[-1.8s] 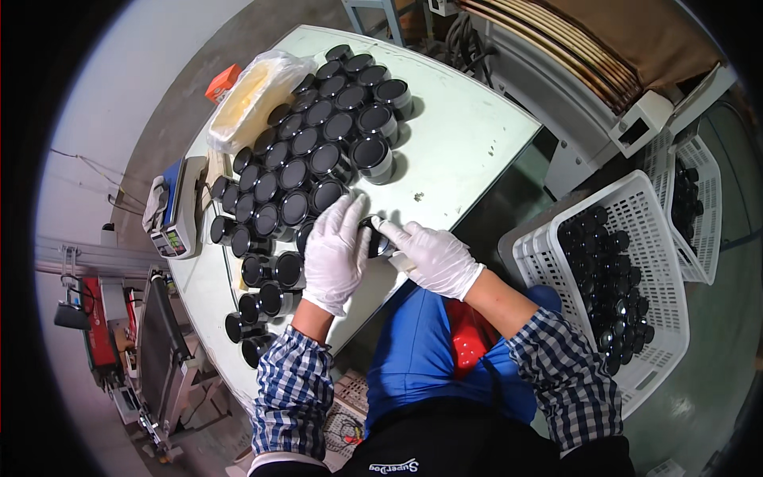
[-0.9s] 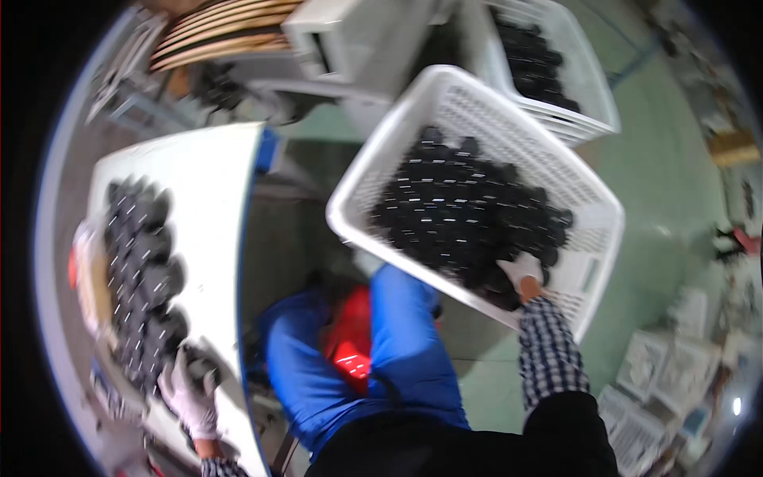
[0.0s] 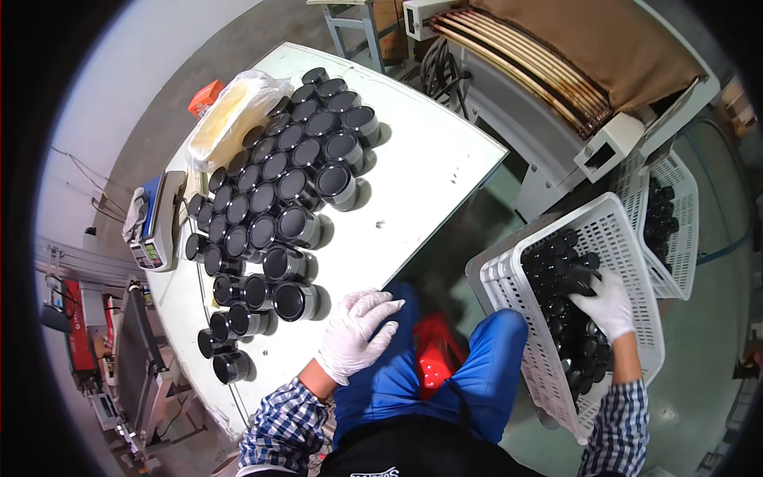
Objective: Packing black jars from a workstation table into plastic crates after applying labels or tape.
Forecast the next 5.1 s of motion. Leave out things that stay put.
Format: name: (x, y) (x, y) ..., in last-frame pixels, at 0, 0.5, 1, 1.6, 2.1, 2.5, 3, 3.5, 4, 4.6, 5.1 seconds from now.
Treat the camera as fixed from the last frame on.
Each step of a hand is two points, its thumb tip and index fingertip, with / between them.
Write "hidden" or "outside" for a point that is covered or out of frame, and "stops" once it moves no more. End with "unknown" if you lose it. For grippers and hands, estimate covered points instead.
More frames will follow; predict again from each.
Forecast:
black-lidded jar: (581, 280) (377, 231) (368, 232) (368, 232) (368, 232) (368, 232) (368, 231) (377, 232) (367, 233) (378, 234) (331, 260)
label backing strip: hidden hidden (370, 310) (388, 313) (398, 315) (422, 308) (448, 311) (546, 331) (539, 339) hidden hidden
left hand: (391, 324)/(397, 302) (359, 329)/(354, 308) (364, 309)/(357, 296) (374, 299)/(379, 301) (325, 275)/(337, 282) (360, 255)/(363, 251) (382, 247)/(372, 228) (380, 250)/(376, 221) (361, 248)/(365, 237) (383, 244)/(376, 206) (345, 276)/(332, 233)
right hand: (574, 300)/(593, 278) (372, 249)/(389, 214) (365, 255)/(351, 276) (376, 287)/(370, 281) (394, 277)/(386, 291) (417, 269)/(415, 284) (446, 274)/(446, 288) (561, 298)/(554, 309) (562, 302)/(555, 312) (574, 365)/(579, 366) (559, 377)/(577, 361)

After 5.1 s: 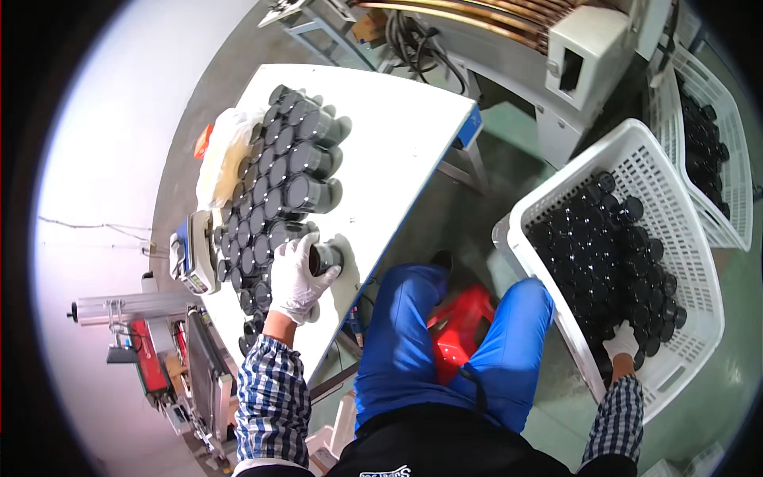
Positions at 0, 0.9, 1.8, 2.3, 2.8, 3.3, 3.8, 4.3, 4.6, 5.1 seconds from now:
black-lidded jar: (323, 259) (270, 311) stops
black-lidded jar: hidden (355, 229) (320, 237) (320, 237) (320, 237) (320, 237) (335, 235) (338, 230) (342, 229) (325, 243)
label backing strip: hidden (360, 221) (349, 306) (349, 318) (370, 313) (402, 302) (492, 312) hidden hidden hidden
left hand: (335, 272)/(314, 235) (363, 290)/(340, 258) (322, 314)/(315, 300) (338, 312)/(339, 311) (295, 299)/(305, 305) (333, 260)/(328, 253) (336, 242)/(327, 222) (338, 235)/(319, 205) (346, 240)/(331, 208) (341, 257)/(314, 212)
right hand: (607, 346)/(627, 325) (368, 240)/(374, 206) (326, 269)/(330, 270) (329, 292)/(333, 290) (355, 266)/(360, 287) (388, 256)/(395, 275) (490, 265)/(488, 286) (624, 333)/(629, 334) (616, 352)/(632, 342) (617, 345)/(631, 342)

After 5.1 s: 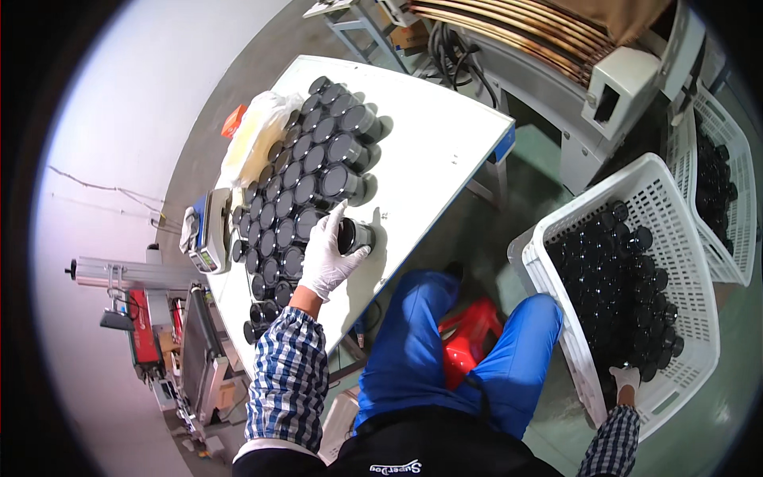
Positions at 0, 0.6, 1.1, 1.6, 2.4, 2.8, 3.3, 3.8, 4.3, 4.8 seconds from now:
black-lidded jar: (353, 236) (329, 293) (321, 295) stops
black-lidded jar: hidden (552, 247) (369, 241) (353, 240) stops
label backing strip: hidden hidden hidden (377, 290) (399, 309) (419, 313) (403, 311) (392, 281) (403, 294) (539, 310)
small clear sticker: hidden hidden hidden hidden (355, 291) (331, 248) (369, 276) (358, 267) (350, 262) (349, 251)
left hand: (366, 252)/(346, 204) (337, 304)/(313, 269) (344, 315)/(313, 279) (372, 285)/(372, 273) (331, 275)/(344, 280) (342, 260)/(344, 255) (358, 276)/(364, 273) (353, 300)/(349, 301) (344, 266)/(343, 265) (356, 261)/(356, 253)
right hand: (616, 373)/(630, 372) (555, 278)/(581, 226) (374, 258)/(382, 220) (361, 246)/(366, 249) (389, 256)/(394, 278) (409, 261)/(413, 279) (379, 276)/(379, 273) (370, 260)/(373, 261) (376, 260)/(379, 260) (541, 283)/(536, 278)

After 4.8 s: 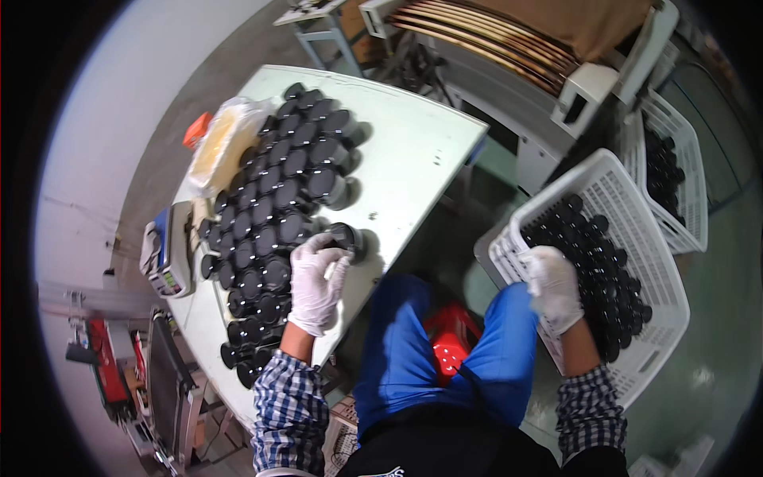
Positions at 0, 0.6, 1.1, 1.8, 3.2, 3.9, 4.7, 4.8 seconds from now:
small clear sticker: (342, 252) hidden hidden hidden (321, 227) stops
left hand: (350, 261)/(349, 253) (332, 245)/(328, 221) (360, 256)/(350, 225) (344, 267)/(348, 261) (319, 240)/(327, 241) (309, 240)/(317, 241) (321, 244)/(322, 238) (324, 247)/(323, 240)
right hand: (531, 262)/(526, 258) (600, 371)/(606, 372) (590, 381)/(600, 372) (592, 377)/(606, 373) (613, 356)/(623, 350) (614, 359)/(624, 353) stops

